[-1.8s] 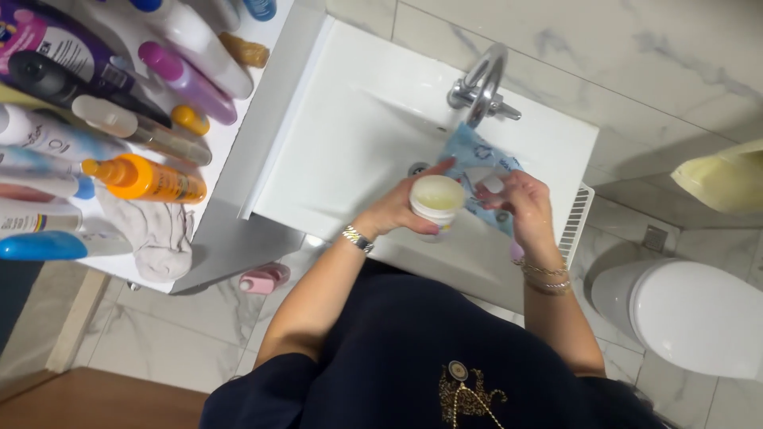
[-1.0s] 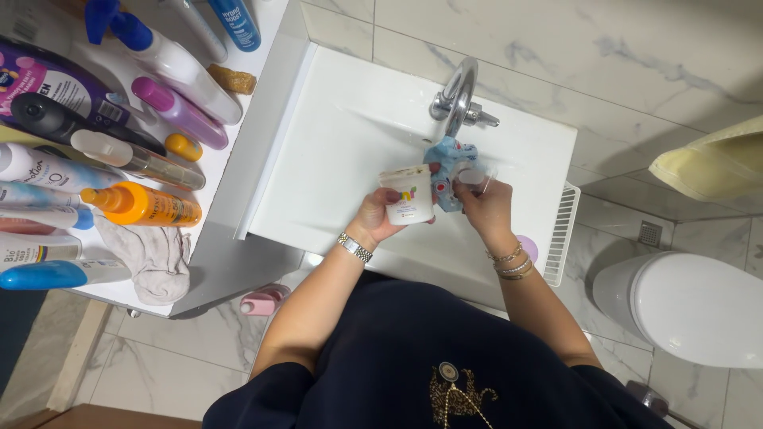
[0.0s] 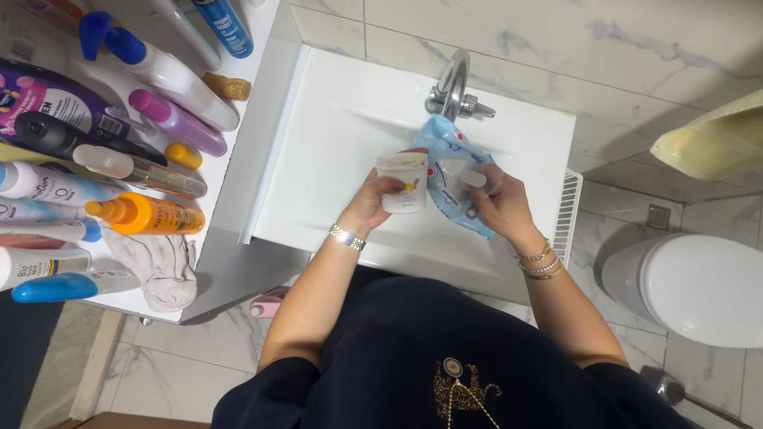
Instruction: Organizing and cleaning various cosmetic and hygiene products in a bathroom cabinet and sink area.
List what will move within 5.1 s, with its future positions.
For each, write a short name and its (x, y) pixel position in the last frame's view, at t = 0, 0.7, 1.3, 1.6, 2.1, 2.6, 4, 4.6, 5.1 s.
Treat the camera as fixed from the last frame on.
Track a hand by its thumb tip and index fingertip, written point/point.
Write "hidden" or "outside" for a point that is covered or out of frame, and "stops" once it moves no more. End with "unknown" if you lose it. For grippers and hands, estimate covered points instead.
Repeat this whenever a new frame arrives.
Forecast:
white cream jar: (403, 182) (418, 203) (426, 207) (432, 215) (425, 204) (423, 199) (453, 190) (455, 192) (455, 211)
blue wet wipes pack: (453, 174) (461, 157) (455, 170) (449, 187) (447, 183) (464, 165) (625, 222) stops
white wet wipe: (465, 176) (478, 174) (472, 178) (469, 179) (464, 180) (593, 222) (488, 179) (464, 193) (492, 210)
left hand: (396, 187)/(427, 158) (418, 218)/(442, 174) (422, 224)/(447, 185) (428, 231)/(452, 196) (429, 224)/(443, 181) (429, 220)/(441, 180) (456, 208)/(471, 181) (464, 230)/(472, 195) (439, 230)/(482, 214)
right hand: (473, 185)/(474, 181) (477, 181)/(471, 182) (465, 180)/(462, 177) (454, 196)/(452, 191) (472, 182)/(464, 182) (623, 196)/(606, 193) (510, 194)/(501, 173) (478, 201)/(484, 195) (507, 207)/(509, 198)

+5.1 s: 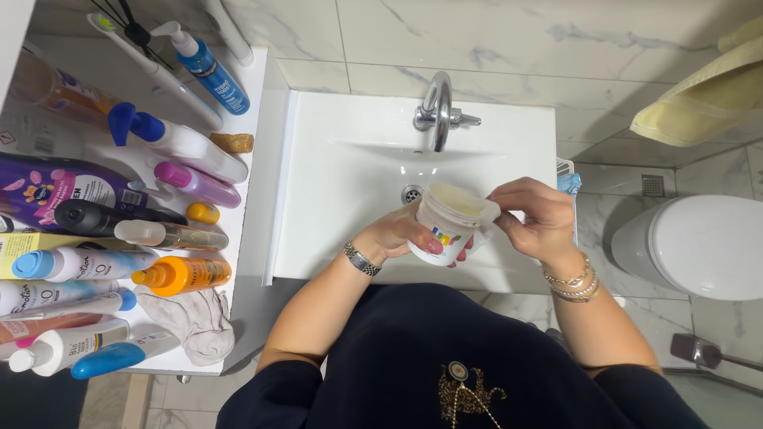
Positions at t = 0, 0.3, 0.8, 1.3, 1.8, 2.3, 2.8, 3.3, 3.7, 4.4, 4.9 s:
white cream jar: (447, 223) (453, 212) (457, 201) (452, 198) (451, 185) (448, 177) (450, 161) (448, 173) (458, 167) (439, 151) (441, 156)
white wet wipe: (483, 214) (498, 195) (497, 188) (492, 176) (490, 165) (483, 158) (490, 161) (482, 152) (494, 151) (456, 161) (474, 145)
left hand: (435, 244)/(474, 221) (450, 248)/(482, 209) (475, 239)/(475, 193) (463, 231)/(481, 179) (470, 222)/(474, 189) (467, 202)/(436, 159) (470, 192)/(428, 143) (473, 213)/(466, 160) (469, 202)/(433, 152) (470, 176)/(439, 142) (472, 191)/(458, 142)
right hand: (496, 209)/(496, 201) (492, 202)/(500, 198) (496, 203)/(503, 189) (492, 198)/(500, 180) (487, 181)/(495, 173) (478, 178)/(484, 171) (478, 173)/(487, 166) (484, 167)/(487, 153) (492, 162)/(497, 152) (459, 172)/(466, 166) (480, 159)/(480, 154)

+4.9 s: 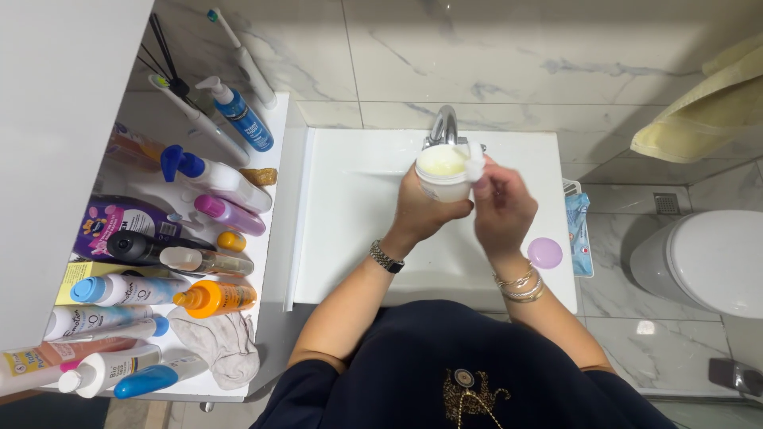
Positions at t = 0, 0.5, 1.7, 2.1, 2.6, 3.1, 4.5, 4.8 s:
white cream jar: (444, 174) (441, 166) (460, 192) (459, 185) (477, 181) (451, 174) (543, 231) (558, 228)
white wet wipe: (473, 163) (472, 162) (529, 192) (479, 212) (489, 216) (478, 208) (568, 316) (589, 311)
round lilac jar lid: (545, 253) (545, 253) (545, 253) (545, 253) (545, 253) (545, 253) (565, 287) (583, 279)
left hand: (474, 205)/(459, 161) (477, 187)/(437, 156) (461, 230)/(477, 177) (473, 221)/(474, 163) (477, 211)/(442, 157) (481, 198)/(447, 155) (535, 266)/(533, 229) (535, 263)/(528, 211)
right hand: (479, 175)/(480, 171) (470, 176)/(477, 167) (517, 163)/(509, 147) (492, 185)/(490, 162) (507, 178)/(480, 147) (484, 172)/(478, 154) (575, 289)/(563, 282) (619, 289)/(559, 268)

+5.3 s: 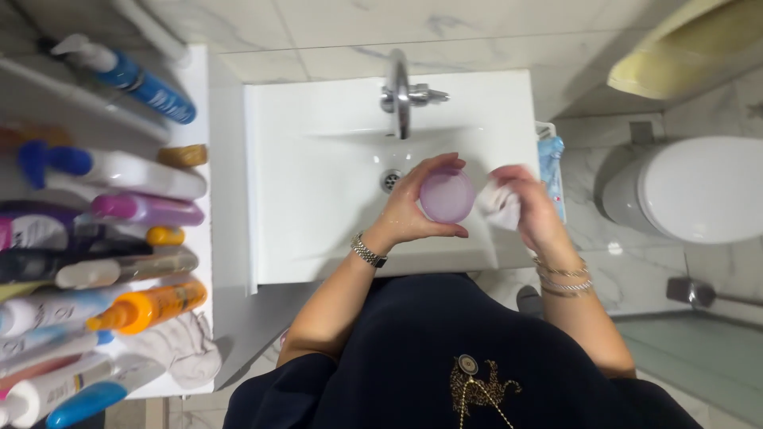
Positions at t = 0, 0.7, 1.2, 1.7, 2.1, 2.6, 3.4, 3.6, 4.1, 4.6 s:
white wet wipe: (498, 204) (451, 202) (438, 238) (437, 225) (437, 217) (448, 207) (445, 201) (446, 202) (462, 204) (467, 212)
round lilac jar lid: (446, 195) (422, 203) (422, 206) (422, 188) (428, 177) (447, 183) (438, 168) (441, 176) (452, 183) (465, 179)
left hand: (465, 238)/(461, 160) (441, 212)/(419, 163) (434, 212)/(419, 175) (448, 207)/(420, 154) (452, 196)/(422, 150) (462, 200)/(435, 152) (462, 188)/(443, 149) (470, 215)/(446, 159) (470, 199)/(459, 145) (478, 220)/(462, 164)
right hand: (507, 188)/(485, 179) (438, 177)/(437, 163) (438, 201)/(461, 189) (443, 185)/(464, 167) (447, 187)/(456, 170) (444, 169)/(459, 158) (452, 175)/(475, 167) (458, 176)/(480, 169) (470, 171)/(488, 164) (475, 195)/(494, 187)

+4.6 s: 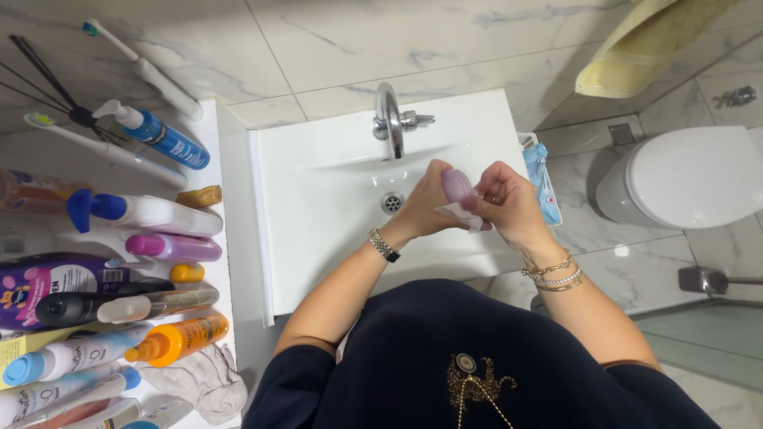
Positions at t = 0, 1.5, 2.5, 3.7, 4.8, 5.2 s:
white cream jar: hidden (510, 197) (420, 223) outside outside outside
white wet wipe: (463, 216) (549, 245) (444, 238) (256, 376) (356, 288) (241, 414)
round lilac jar lid: (457, 186) (519, 194) (418, 208) outside outside outside
left hand: (474, 223)/(452, 173) (517, 224)/(518, 169) (429, 240)/(409, 217) outside (341, 302)/(331, 291) (227, 407)/(230, 401)
right hand: (467, 199)/(484, 190) (546, 240)/(554, 225) (415, 207)/(440, 217) (252, 366)/(231, 351) (367, 287)/(362, 276) (232, 337)/(230, 332)

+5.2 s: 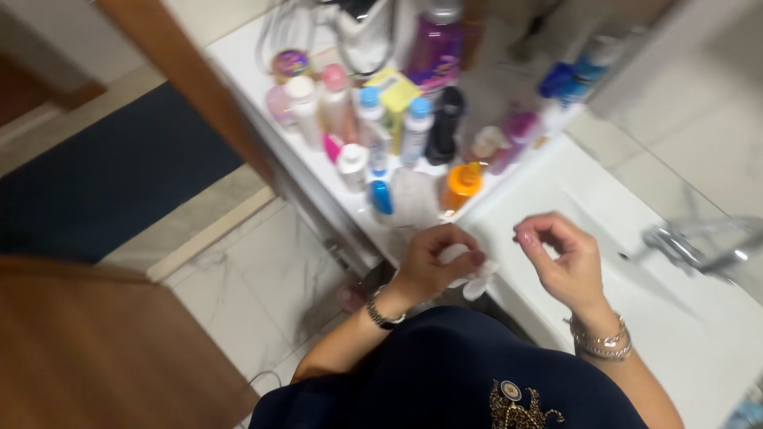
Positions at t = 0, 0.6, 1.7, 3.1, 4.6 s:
white wet wipe: (470, 269) (301, 239) (365, 156) (337, 169) (444, 220)
white lotion bottle with pink cap: (337, 107) (354, 99) (421, 152) (429, 151) (537, 224)
left hand: (476, 258)/(469, 255) (273, 230)/(297, 218) (359, 150)/(325, 90) (345, 163)/(314, 104) (456, 220)/(463, 145)
right hand: (523, 233)/(520, 228) (349, 82)/(350, 62) (462, 154)/(483, 132) (477, 165)/(506, 135) (609, 239)/(597, 224)

